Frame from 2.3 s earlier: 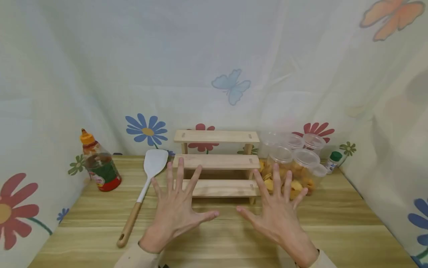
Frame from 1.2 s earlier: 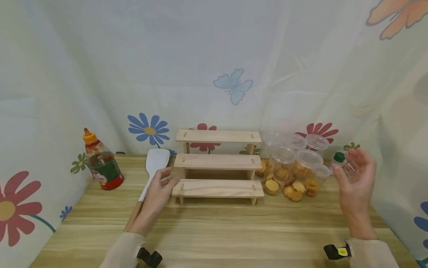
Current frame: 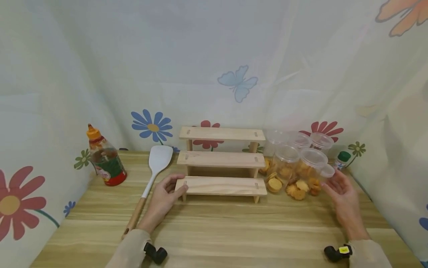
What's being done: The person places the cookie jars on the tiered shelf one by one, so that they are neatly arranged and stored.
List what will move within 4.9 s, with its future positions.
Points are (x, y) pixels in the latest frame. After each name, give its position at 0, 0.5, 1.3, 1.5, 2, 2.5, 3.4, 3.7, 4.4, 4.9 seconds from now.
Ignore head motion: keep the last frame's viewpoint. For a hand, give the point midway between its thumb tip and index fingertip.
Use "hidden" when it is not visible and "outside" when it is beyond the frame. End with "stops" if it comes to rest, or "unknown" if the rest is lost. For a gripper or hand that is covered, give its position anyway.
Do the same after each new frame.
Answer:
small clear cookie jar: (322, 179) (322, 180) (323, 179) (326, 177) (346, 163) (355, 140) (263, 115) (241, 111) (203, 115) (192, 120)
right hand: (318, 176) (312, 180) (311, 179) (315, 178) (335, 165) (339, 143) (256, 118) (236, 114) (198, 117) (189, 121)

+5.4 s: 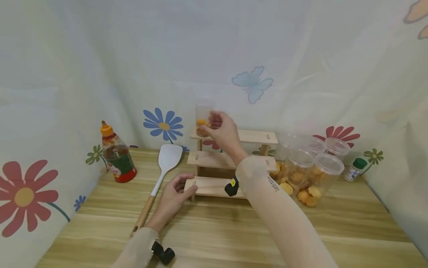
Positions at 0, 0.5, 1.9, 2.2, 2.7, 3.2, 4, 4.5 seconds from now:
right hand: (201, 120) (208, 119) (299, 140) (327, 146) (337, 152) (326, 160) (309, 176) (306, 180)

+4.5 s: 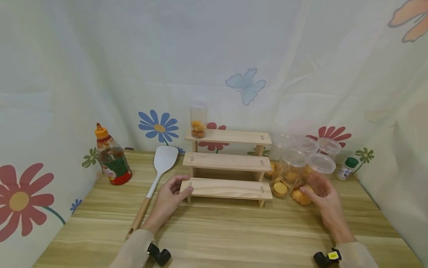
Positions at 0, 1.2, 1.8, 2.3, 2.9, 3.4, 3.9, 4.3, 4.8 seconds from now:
tall clear jar of mixed cookies: (312, 179) (319, 173) (338, 161) (349, 145) (313, 121) (274, 113) (244, 108) (232, 114) (229, 114)
right hand: (300, 179) (304, 176) (321, 165) (328, 148) (296, 126) (261, 116) (234, 115) (226, 117) (225, 120)

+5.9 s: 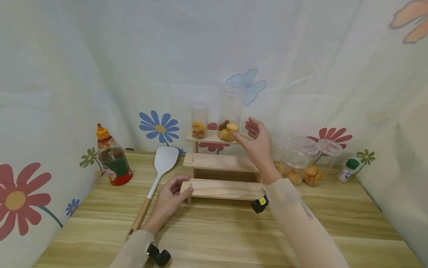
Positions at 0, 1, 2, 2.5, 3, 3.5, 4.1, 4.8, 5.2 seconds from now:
tall clear jar of round cookies: (291, 168) (291, 168) (291, 168) (288, 174) (288, 174) (288, 173) (294, 169) (297, 165) (298, 161)
right hand: (236, 125) (289, 137) (290, 166) (282, 173) (280, 175) (280, 175) (282, 174) (287, 170) (288, 165)

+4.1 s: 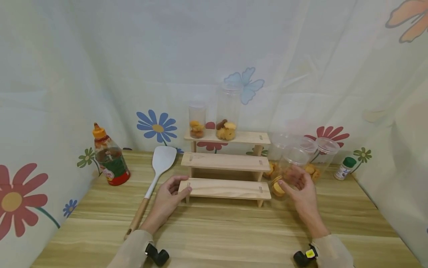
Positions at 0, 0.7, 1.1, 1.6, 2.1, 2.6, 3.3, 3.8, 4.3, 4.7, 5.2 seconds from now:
tall clear jar of round cookies: (291, 168) (294, 164) (295, 160) (292, 143) (277, 123) (266, 115) (261, 114) stops
right hand: (279, 173) (284, 168) (285, 164) (282, 147) (267, 126) (257, 118) (253, 116) (255, 116) (269, 117) (287, 125) (308, 133)

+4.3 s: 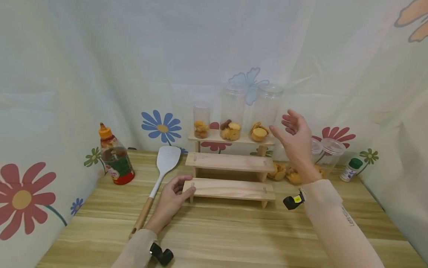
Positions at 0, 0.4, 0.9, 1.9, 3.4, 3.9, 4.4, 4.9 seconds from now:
right hand: (273, 118) (292, 125) (314, 134) (340, 141) (320, 161) (317, 164) (317, 164) (321, 164)

